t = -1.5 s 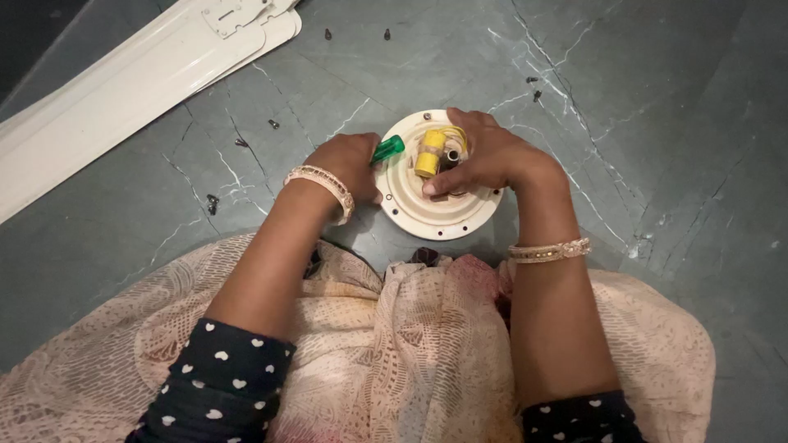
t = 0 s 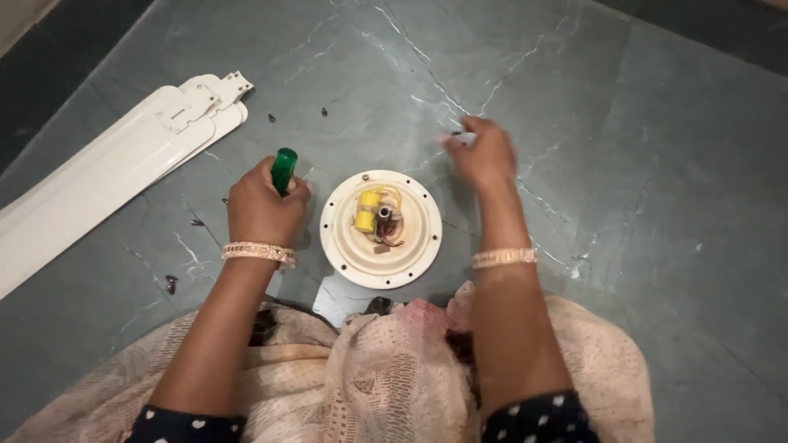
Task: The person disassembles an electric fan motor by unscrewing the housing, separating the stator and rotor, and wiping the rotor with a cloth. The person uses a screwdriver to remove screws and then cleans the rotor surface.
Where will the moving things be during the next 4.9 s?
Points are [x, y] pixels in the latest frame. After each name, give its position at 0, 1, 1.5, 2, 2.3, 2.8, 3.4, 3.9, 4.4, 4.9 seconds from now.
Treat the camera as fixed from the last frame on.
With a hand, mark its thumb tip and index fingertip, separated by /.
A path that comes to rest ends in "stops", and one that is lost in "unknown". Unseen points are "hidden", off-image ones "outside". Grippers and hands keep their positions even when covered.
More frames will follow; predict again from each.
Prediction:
green-handled screwdriver: [282, 176] [302, 170] [248, 152] [242, 148] [257, 151] [263, 151] [277, 160] [284, 155] [289, 156] [283, 152]
small dark screw: [456, 134] [357, 134] [268, 134] [262, 137] [257, 138] [253, 144] [382, 124] [449, 113] [424, 161] [424, 161]
left hand: [305, 188]/[290, 193] [325, 175]/[317, 162] [284, 142]/[270, 123] [280, 135]/[268, 128] [283, 142]/[282, 131] [282, 151]/[277, 136] [298, 154]/[294, 154] [303, 150]/[296, 150] [310, 148]/[288, 132] [300, 144]/[276, 138]
right hand: [445, 141]/[465, 121] [413, 86]/[405, 81] [313, 126]/[298, 124] [306, 133]/[293, 130] [303, 135]/[288, 135] [300, 135]/[285, 139] [451, 132]/[455, 134] [460, 117]/[456, 113] [392, 206]/[421, 173] [371, 237]/[388, 188]

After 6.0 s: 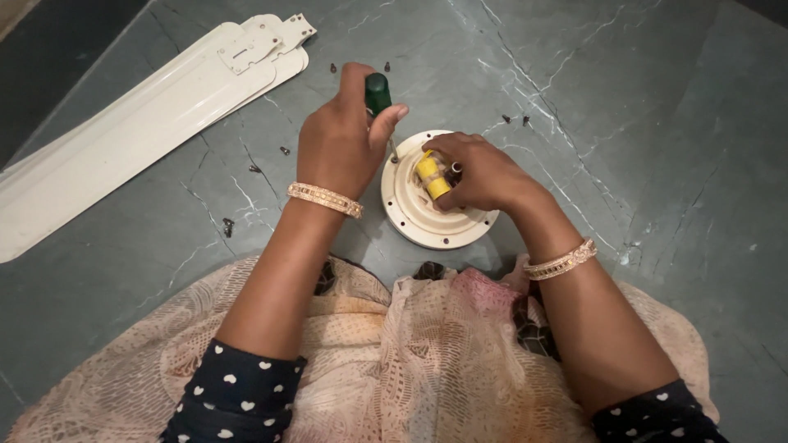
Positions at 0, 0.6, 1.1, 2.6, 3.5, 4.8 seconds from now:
green-handled screwdriver: [383, 111] [387, 113] [391, 115] [398, 117] [393, 121] [386, 122]
left hand: [404, 110]/[371, 82] [420, 115]/[373, 88] [427, 119]/[375, 93] [420, 116]/[392, 85] [422, 124]/[385, 86] [419, 122]/[371, 84]

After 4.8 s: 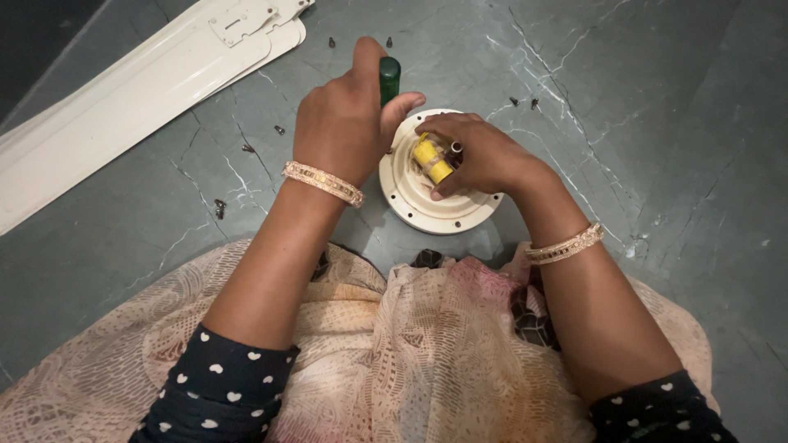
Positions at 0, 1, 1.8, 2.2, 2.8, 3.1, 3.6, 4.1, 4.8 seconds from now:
green-handled screwdriver: [389, 96] [394, 89] [196, 239] [196, 239] [291, 133] [326, 129] [353, 70] [346, 87] [372, 106]
left hand: [423, 100]/[374, 58] [411, 75]/[406, 82] [268, 173]/[269, 160] [261, 196]/[258, 184] [365, 144]/[368, 139] [388, 127]/[368, 105] [347, 58]/[335, 47] [361, 91]/[306, 27] [400, 116]/[361, 67]
right hand: [441, 200]/[422, 127] [418, 170]/[422, 116] [410, 179]/[420, 120] [409, 183]/[419, 105] [404, 153]/[399, 130] [419, 133]/[419, 136] [439, 115]/[431, 123] [433, 197]/[454, 85] [432, 209]/[438, 110]

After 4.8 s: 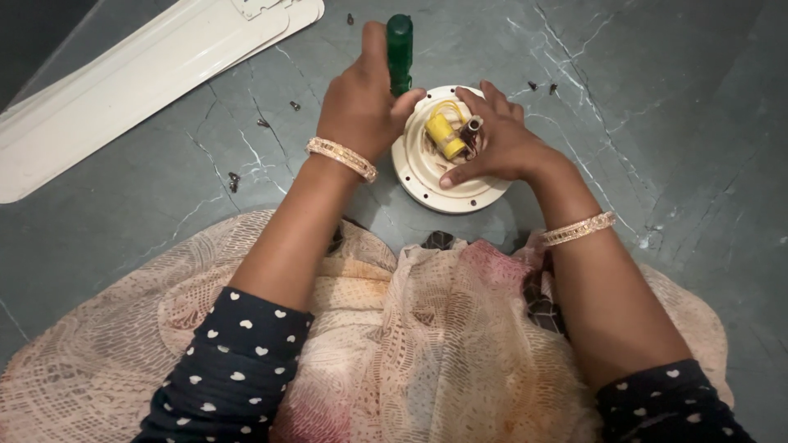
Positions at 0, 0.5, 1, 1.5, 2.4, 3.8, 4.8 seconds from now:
green-handled screwdriver: [400, 74] [396, 71] [397, 72] [399, 71] [407, 83] [431, 78] [411, 75]
left hand: [422, 94]/[385, 40] [413, 91]/[376, 23] [404, 94]/[395, 37] [405, 97]/[395, 35] [414, 112]/[395, 53] [435, 106]/[457, 44] [415, 89]/[416, 59]
right hand: [449, 191]/[460, 91] [450, 192]/[460, 93] [455, 194]/[454, 92] [456, 193]/[454, 91] [452, 187]/[453, 97] [412, 115]/[419, 103] [435, 129]/[466, 76]

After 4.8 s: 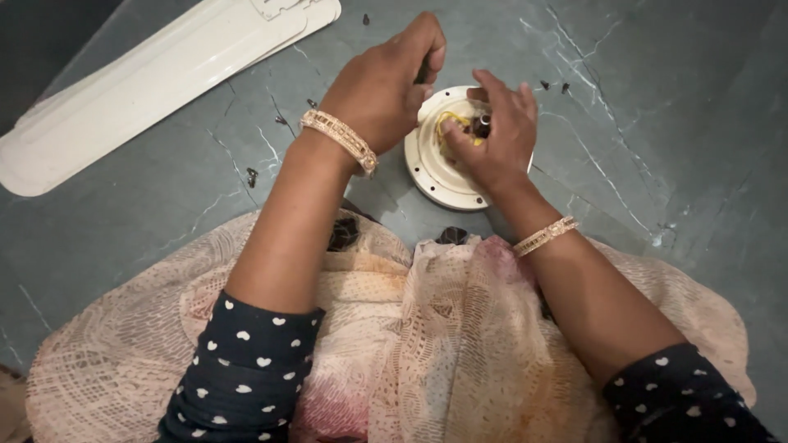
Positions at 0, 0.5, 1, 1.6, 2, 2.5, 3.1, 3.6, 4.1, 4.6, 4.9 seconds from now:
green-handled screwdriver: [421, 76] [414, 74] [421, 73] [422, 76] [426, 77] [429, 78] [428, 76] [426, 78] [413, 76] [403, 71] [407, 76]
left hand: [424, 88]/[425, 58] [420, 86]/[416, 52] [427, 82]/[423, 48] [423, 79]/[423, 46] [428, 80]/[427, 44] [429, 79]/[431, 45] [429, 77]/[431, 34] [417, 85]/[425, 33] [418, 69]/[408, 26] [424, 78]/[392, 32] [413, 73]/[408, 27]
right hand: [443, 129]/[475, 75] [468, 115]/[462, 115] [465, 116]/[461, 113] [463, 122]/[457, 111] [464, 122]/[458, 117] [462, 124]/[459, 117] [464, 124]/[460, 118] [461, 123]/[457, 113] [464, 119]/[460, 115] [468, 124]/[462, 118] [468, 124]/[462, 118]

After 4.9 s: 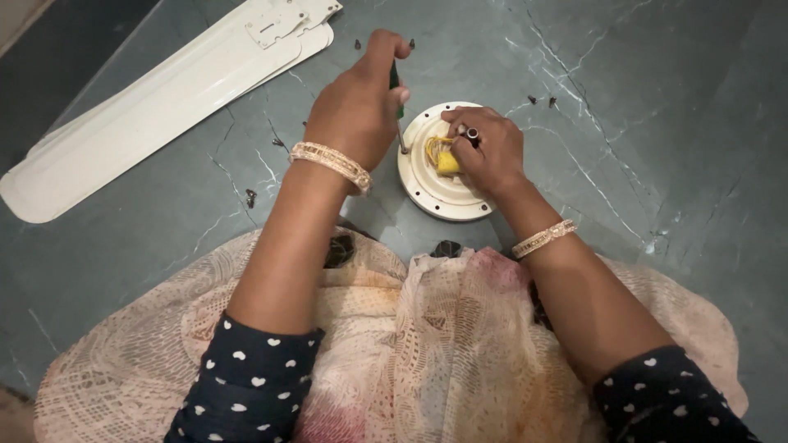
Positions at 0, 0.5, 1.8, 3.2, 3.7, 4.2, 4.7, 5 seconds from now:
green-handled screwdriver: [396, 96] [398, 99] [408, 104] [418, 106] [428, 108] [428, 92] [420, 107] [423, 112]
left hand: [403, 92]/[396, 51] [395, 98]/[403, 50] [408, 111]/[422, 76] [418, 117]/[428, 91] [429, 115]/[435, 87] [438, 110]/[423, 76] [457, 115]/[402, 100] [468, 114]/[406, 102]
right hand: [458, 138]/[453, 133] [460, 139]/[454, 135] [458, 144]/[454, 137] [458, 145]/[452, 137] [453, 144]/[449, 136] [453, 145]/[449, 135] [452, 146]/[445, 124] [420, 146]/[432, 122]

